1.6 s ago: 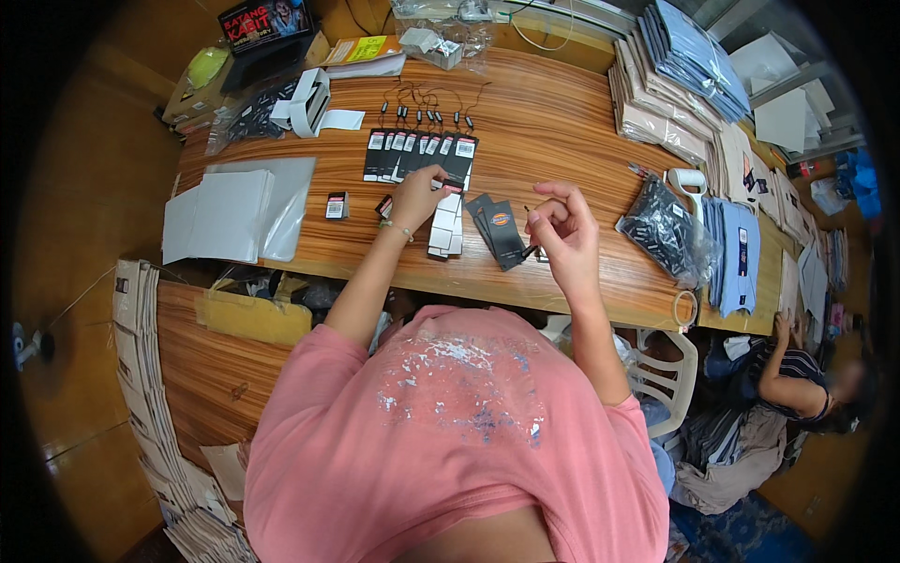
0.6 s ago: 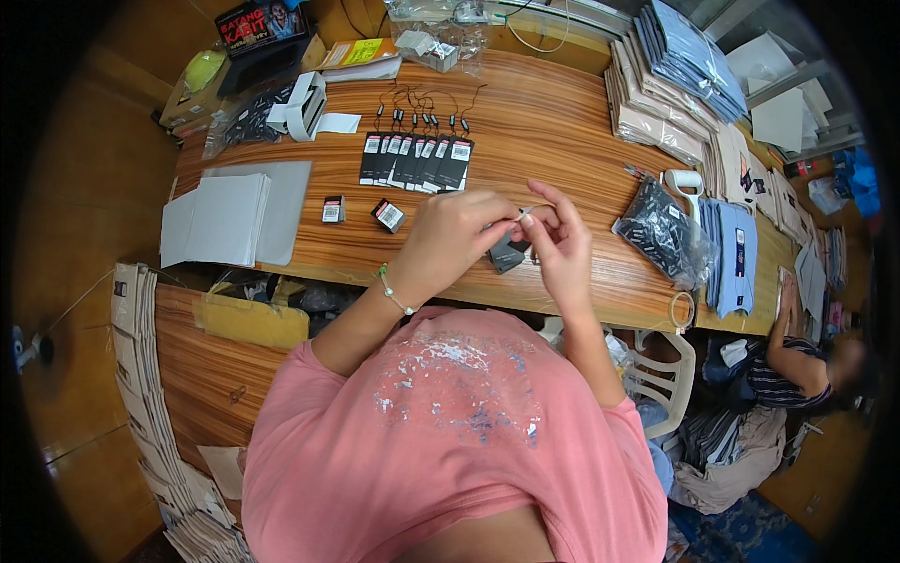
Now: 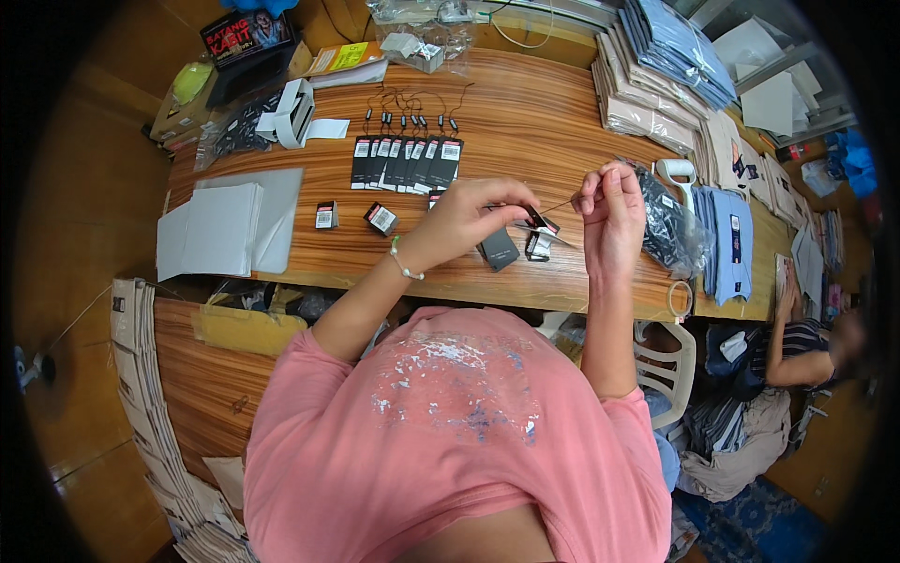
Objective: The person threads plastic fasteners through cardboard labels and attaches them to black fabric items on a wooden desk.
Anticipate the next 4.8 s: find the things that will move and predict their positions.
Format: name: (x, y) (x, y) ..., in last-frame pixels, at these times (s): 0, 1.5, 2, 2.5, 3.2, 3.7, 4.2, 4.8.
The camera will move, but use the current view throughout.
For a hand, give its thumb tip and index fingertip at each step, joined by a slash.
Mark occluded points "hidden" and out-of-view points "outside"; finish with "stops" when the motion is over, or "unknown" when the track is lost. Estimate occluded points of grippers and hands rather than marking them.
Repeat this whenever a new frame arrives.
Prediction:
black hang tag set with white labels: (537, 221) (513, 240) (509, 237) (526, 246) (542, 214) (544, 239) (541, 251) (530, 241)
black string fastener with plastic seal: (558, 205) (526, 194) (535, 200) (545, 199) (556, 191) (561, 211) (563, 204) (568, 208)
left hand: (522, 216)/(531, 206) (527, 209)/(527, 185) (534, 212)/(538, 195) (545, 215)/(549, 194) (563, 176)/(553, 179) (567, 195)/(556, 202) (565, 181)/(562, 201) (570, 184)/(564, 203)
right hand: (615, 172)/(605, 173) (555, 211)/(567, 196) (551, 216)/(565, 202) (561, 220)/(560, 208) (556, 206)/(556, 200) (561, 218)/(573, 202) (570, 217)/(572, 204) (577, 218)/(579, 209)

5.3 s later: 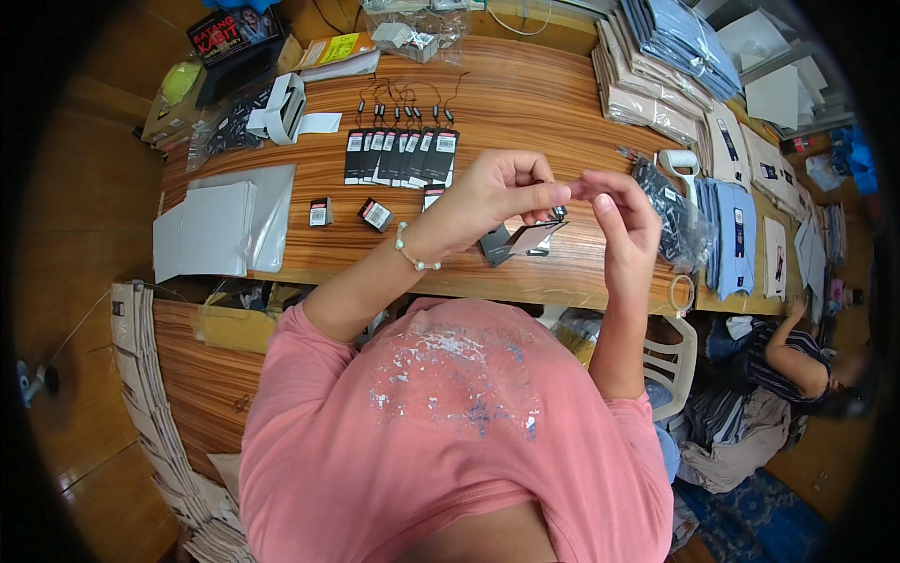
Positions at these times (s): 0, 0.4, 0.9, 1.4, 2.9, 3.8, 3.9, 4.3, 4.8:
black hang tag set with white labels: (527, 236) (512, 215) (482, 175) (456, 159) stops
black string fastener with plastic seal: (560, 210) (524, 158) (526, 100) (482, 109) (460, 116) stops
black cardboard tag with logo: (495, 246) (495, 246) (495, 246) (495, 246) (498, 202) (513, 254) (530, 264) (548, 194) (607, 225)
small barcode label with red stripe: (542, 237) (542, 237) (542, 237) (542, 237) (545, 226) (522, 244) (513, 246) (532, 176) (570, 210)
small stack of black logo tags: (476, 215) (476, 215) (476, 215) (476, 215) (476, 215) (476, 215) (476, 215) (486, 222) (497, 220)
left hand: (563, 193)/(555, 203) (524, 151)/(510, 143) (482, 146)/(494, 149) (453, 154)/(454, 145) (490, 232)/(480, 197) (491, 227)/(487, 226) (502, 230)/(500, 230) (507, 236)/(460, 206) (513, 230)/(482, 189)
right hand: (584, 202)/(577, 178) (528, 175)/(513, 156) (524, 113)/(515, 110) (480, 95)/(473, 99) (541, 236)/(550, 210) (526, 235)/(529, 218) (517, 238)/(519, 223) (537, 169)/(540, 158) (578, 202)/(582, 190)

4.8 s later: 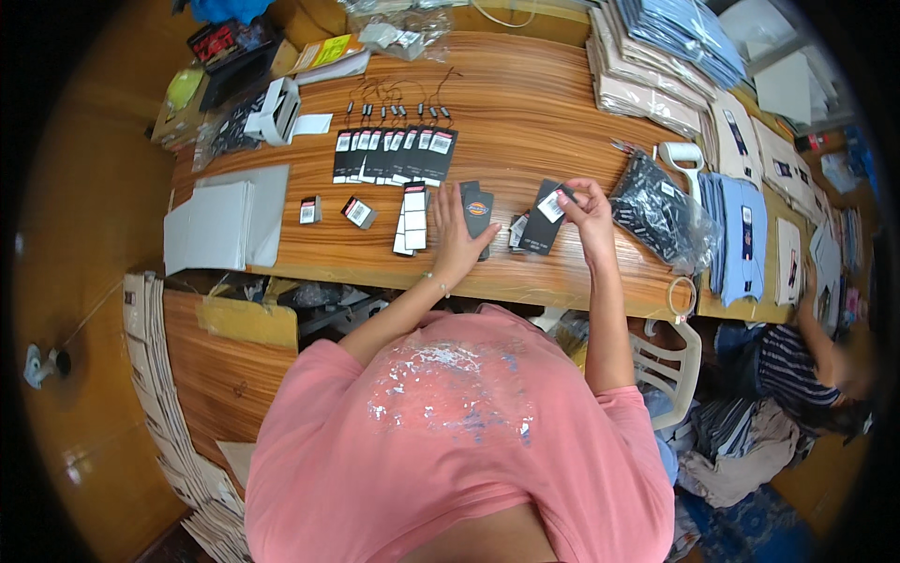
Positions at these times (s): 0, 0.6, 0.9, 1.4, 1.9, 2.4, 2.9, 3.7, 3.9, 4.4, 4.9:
black cardboard tag with logo: (546, 218) (525, 247) (521, 252) (510, 255) (505, 257) (613, 277) (610, 200) (630, 268) (630, 271) (648, 272) (646, 269)
small barcode label with red stripe: (554, 205) (537, 234) (533, 237) (521, 239) (514, 242) (627, 270) (616, 186) (643, 269) (642, 274) (663, 273) (665, 272)
black string fastener with plastic seal: hidden hidden hidden hidden hidden hidden (684, 259) (676, 250) (670, 255) (696, 264) (719, 264)
clear plastic bag of black fasteners: (660, 210) (659, 214) (648, 211) (651, 210) (659, 214) (666, 217) (639, 200) (645, 195) (643, 194) (657, 197) (676, 204)
left hand: (496, 226)/(462, 185) (524, 226)/(525, 222) (520, 230)/(521, 227) (510, 231)/(512, 229) (504, 234)/(506, 233) (627, 263)/(625, 265) (611, 180)/(615, 181) (646, 263)/(646, 258) (644, 270)/(644, 264) (658, 267)/(657, 266) (656, 258)/(655, 258)
right hand: (560, 197)/(566, 185) (698, 250)/(697, 248) (690, 274)/(693, 277) (703, 263)/(702, 267) (736, 264)/(733, 265) (742, 266)/(739, 267) (712, 260)/(709, 264) (717, 233)/(714, 237) (722, 236)/(717, 239) (768, 278)/(764, 276) (798, 285)/(794, 281)

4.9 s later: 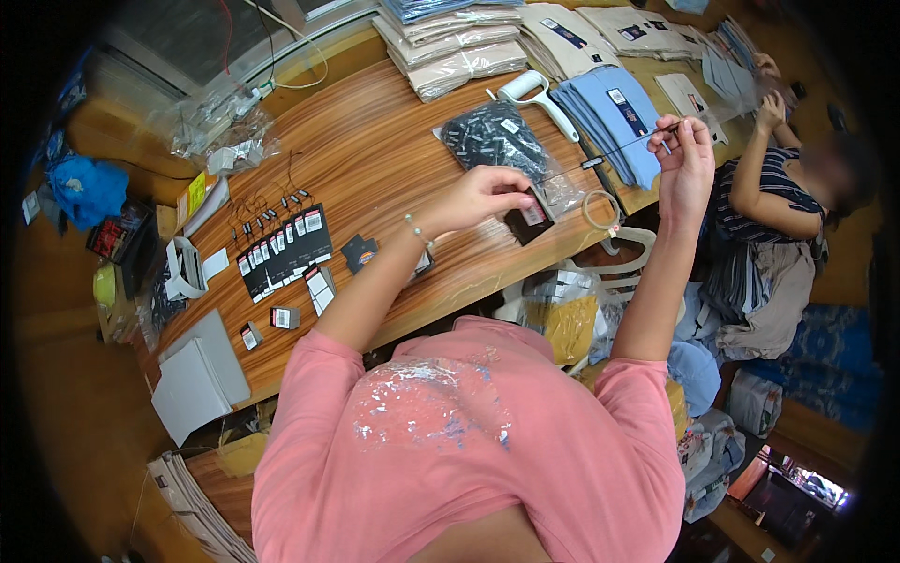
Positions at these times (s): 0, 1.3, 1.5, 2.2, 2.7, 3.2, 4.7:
black cardboard tag with logo: (529, 217) (360, 259) (369, 263) (345, 203) (364, 216) (360, 232) (360, 225)
small barcode label with red stripe: (533, 211) (375, 249) (384, 252) (342, 193) (362, 206) (357, 219) (362, 214)
black string fastener with plastic seal: (592, 163) hidden hidden (427, 235) (392, 193) (389, 223) (380, 197)
clear plastic bag of black fasteners: (499, 145) (387, 195) stops
left hand: (528, 201)/(530, 202) (379, 246)/(383, 242) (383, 253)/(386, 246) (329, 195)/(329, 182) (349, 207)/(348, 186) (346, 219)/(346, 190) (362, 232)/(354, 204)
right hand: (685, 122)/(679, 121) (407, 229)/(398, 226) (397, 234)/(391, 241) (419, 201)/(412, 209) (396, 200)/(394, 199) (383, 192)/(380, 194) (382, 221)/(390, 225)

